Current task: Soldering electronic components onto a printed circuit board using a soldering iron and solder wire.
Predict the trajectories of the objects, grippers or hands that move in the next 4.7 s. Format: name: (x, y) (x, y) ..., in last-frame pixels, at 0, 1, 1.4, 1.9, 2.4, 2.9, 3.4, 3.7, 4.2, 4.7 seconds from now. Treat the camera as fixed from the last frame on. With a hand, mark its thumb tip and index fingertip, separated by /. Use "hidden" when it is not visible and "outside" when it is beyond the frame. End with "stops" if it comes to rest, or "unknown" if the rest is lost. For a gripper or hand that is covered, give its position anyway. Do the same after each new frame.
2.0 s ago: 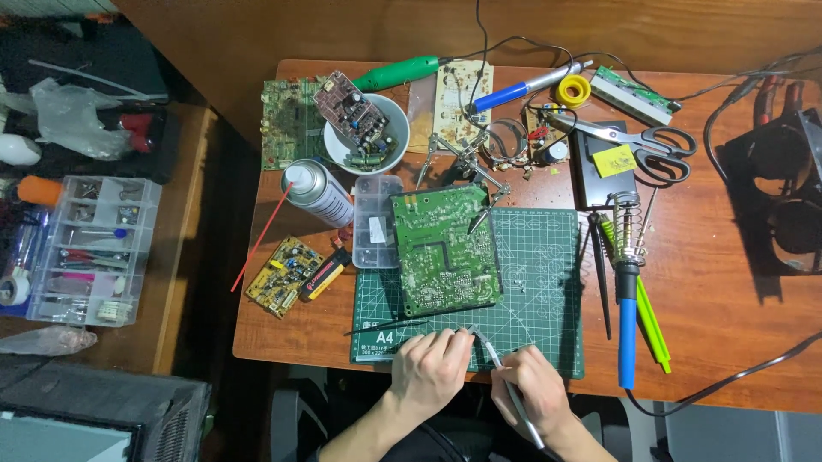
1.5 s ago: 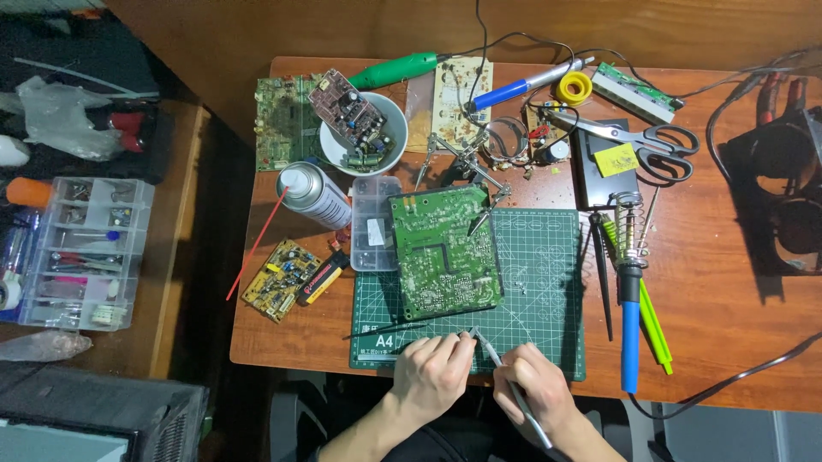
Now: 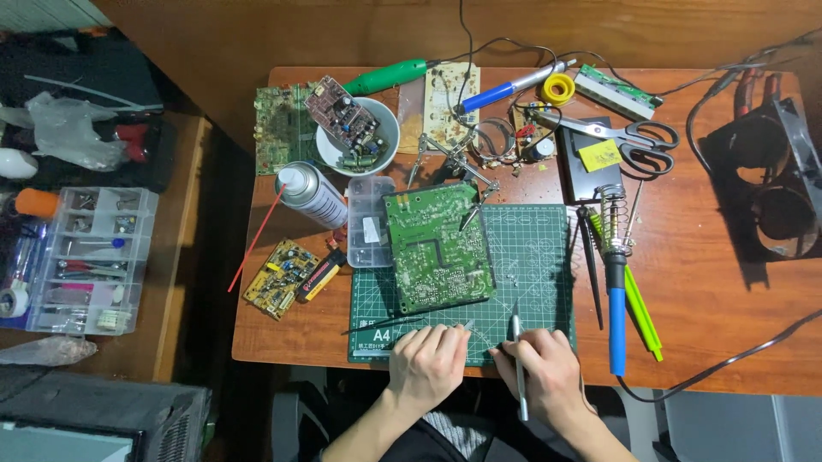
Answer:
silver craft knife: (519, 364) (528, 364) (533, 373) (512, 386) (508, 386) (509, 386) (507, 381) (511, 379) (513, 386) (509, 386)
left hand: (468, 330)/(458, 344) (470, 332)/(464, 336) (472, 334)/(469, 331) (473, 332)/(459, 349) (474, 332)/(462, 346) (473, 334)/(464, 340) (471, 333)/(467, 335) (472, 332)/(464, 343) (470, 331)/(461, 347) (471, 331)/(466, 336)
right hand: (495, 348)/(509, 348) (514, 346)/(529, 359) (518, 350)/(531, 369) (495, 364)/(507, 379) (494, 367)/(502, 378) (495, 369)/(503, 381) (494, 356)/(504, 376) (498, 358)/(506, 374) (496, 367)/(504, 378) (494, 367)/(500, 377)

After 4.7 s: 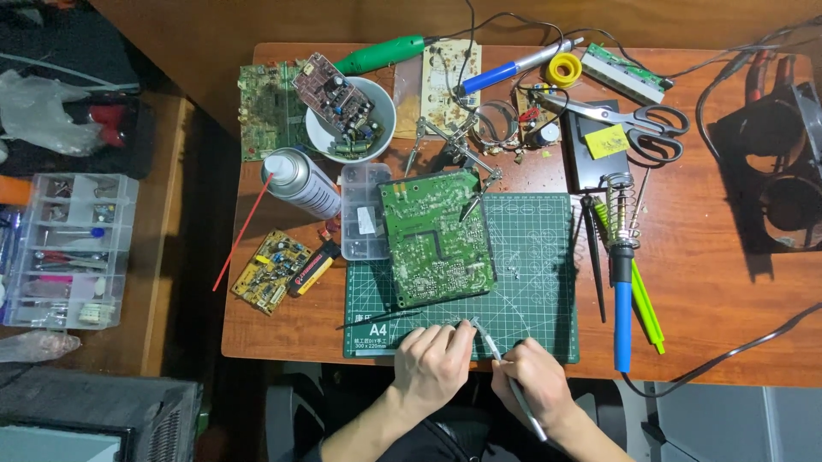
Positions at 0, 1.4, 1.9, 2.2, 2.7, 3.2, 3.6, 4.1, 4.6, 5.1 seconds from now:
silver craft knife: (511, 381) (513, 376) (503, 373) (515, 375) (515, 378) (535, 375) (532, 364) (519, 381) (509, 381) (508, 381)
right hand: (495, 362)/(501, 372) (498, 354)/(510, 374) (492, 348)/(502, 369) (500, 352)/(508, 364) (500, 354)/(509, 369) (522, 349)/(535, 370) (520, 346)/(529, 357) (504, 361)/(516, 377) (494, 361)/(506, 374) (492, 360)/(502, 373)

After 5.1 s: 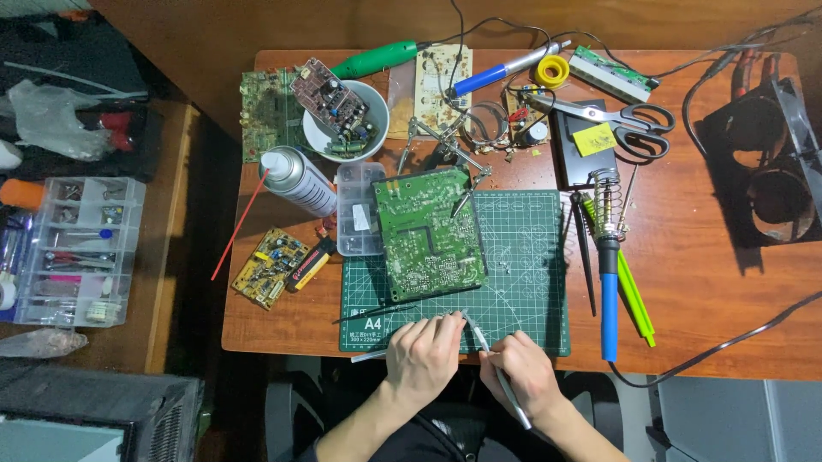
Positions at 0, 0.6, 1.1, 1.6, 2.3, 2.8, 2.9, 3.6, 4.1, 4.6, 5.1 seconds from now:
silver craft knife: (498, 372) (495, 361) (507, 366) (513, 369) (530, 370) (531, 369) (532, 368) (543, 375) (555, 352) (536, 356) (538, 348)
thin gray ribbon cable: (464, 313) (463, 315) (456, 316) (461, 314) (469, 315) (480, 315) (482, 314) (477, 312) stops
left hand: (463, 317)/(453, 335) (464, 318)/(457, 333) (456, 322)/(448, 331) (460, 322)/(454, 324) (468, 321)/(464, 321) (475, 321)/(472, 319) (479, 319)/(475, 321) (474, 319)/(471, 318) stops
right hand: (483, 352)/(493, 365) (484, 339)/(495, 357) (491, 345)/(502, 356) (506, 352)/(503, 358) (515, 348)/(529, 367) (514, 344)/(531, 367) (514, 343)/(529, 365) (529, 348)/(541, 370) (544, 328)/(548, 345) (523, 335)/(535, 350) (524, 328)/(533, 339)

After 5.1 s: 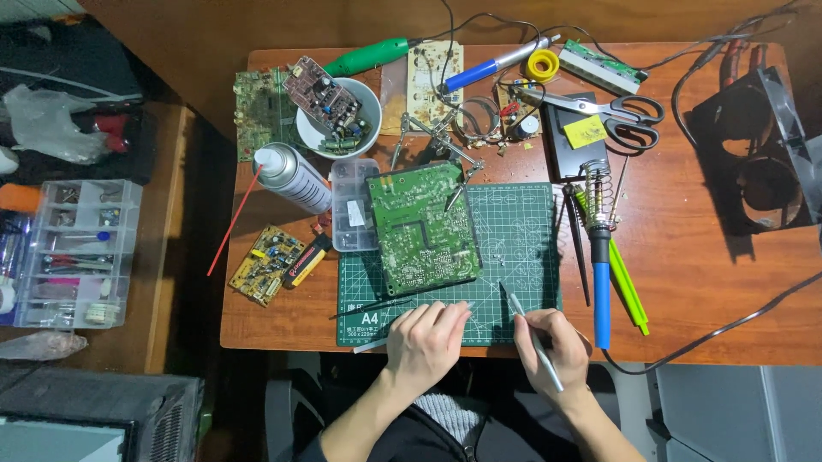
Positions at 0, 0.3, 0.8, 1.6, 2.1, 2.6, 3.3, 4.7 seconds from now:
silver craft knife: (533, 339) (542, 339) (542, 336) (540, 335) (553, 345) (538, 359) (539, 346) (560, 361)
right hand: (520, 319)/(529, 330) (529, 320)/(538, 338) (527, 317)/(537, 333) (524, 312)/(538, 336) (538, 319)/(549, 340) (531, 330)/(542, 359) (528, 320)/(541, 345) (553, 331)/(565, 358)

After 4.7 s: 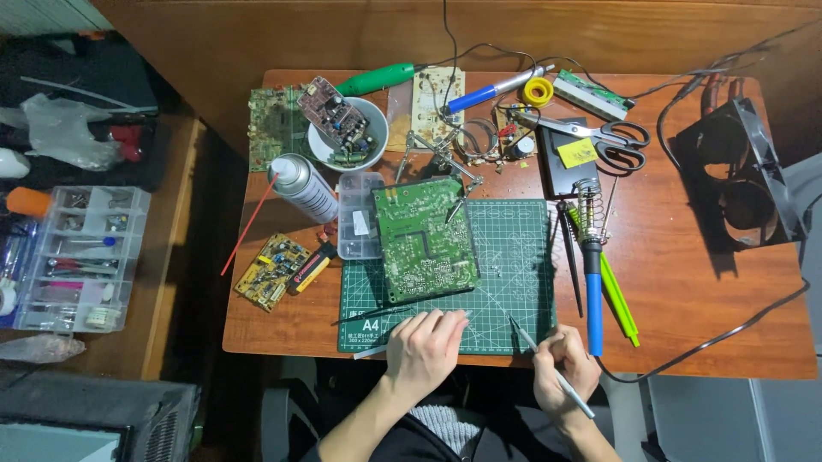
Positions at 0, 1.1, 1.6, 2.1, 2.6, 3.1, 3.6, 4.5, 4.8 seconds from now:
silver craft knife: (554, 370) (524, 364) (518, 361) (517, 370) (515, 364) (522, 363) (521, 364) (513, 362) (513, 362)
right hand: (548, 340)/(558, 366) (510, 338)/(517, 350) (502, 342)/(517, 349) (504, 347)/(515, 359) (504, 341)/(512, 351) (507, 341)/(519, 350) (507, 340)/(518, 350) (499, 339)/(507, 347) (499, 339)/(507, 347)

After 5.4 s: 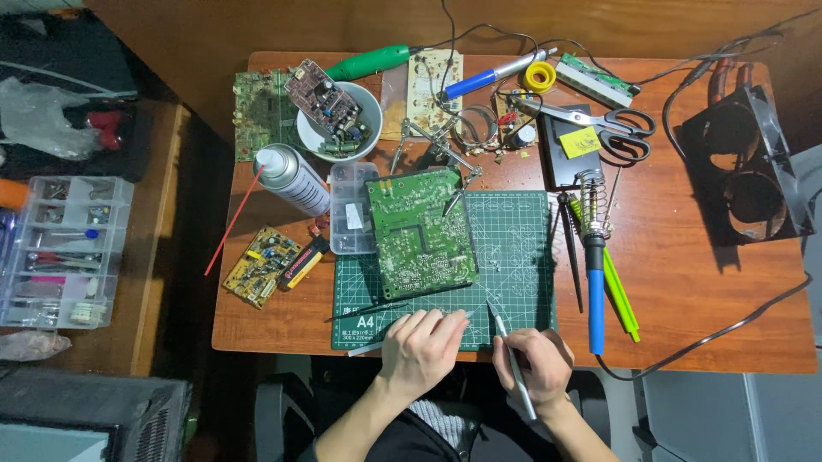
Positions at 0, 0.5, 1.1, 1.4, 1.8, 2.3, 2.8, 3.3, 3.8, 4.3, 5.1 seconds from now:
silver craft knife: (512, 361) (511, 359) (510, 359) (510, 359) (508, 357) (500, 360) (526, 364) (528, 364) (517, 359) (536, 356) (504, 363)
thin gray ribbon cable: (469, 314) (469, 316) (468, 316) (468, 316) (468, 314) (468, 315) (467, 314) (463, 311) (459, 314) (458, 314) (451, 312)
left hand: (465, 319)/(463, 316) (466, 321)/(462, 316) (466, 320)/(462, 316) (466, 320)/(461, 316) (467, 319)/(462, 316) (466, 319)/(460, 316) (463, 318)/(459, 315) (459, 315)/(458, 312) (458, 317)/(451, 316) (450, 322)/(448, 314) (444, 317)/(442, 312)
right hand: (498, 337)/(506, 345) (498, 335)/(506, 343) (498, 336)/(504, 345) (497, 335)/(505, 344) (494, 332)/(502, 343) (488, 334)/(494, 346) (506, 338)/(520, 354) (513, 339)/(529, 360) (496, 334)/(514, 352) (517, 331)/(529, 347) (491, 340)/(504, 367)

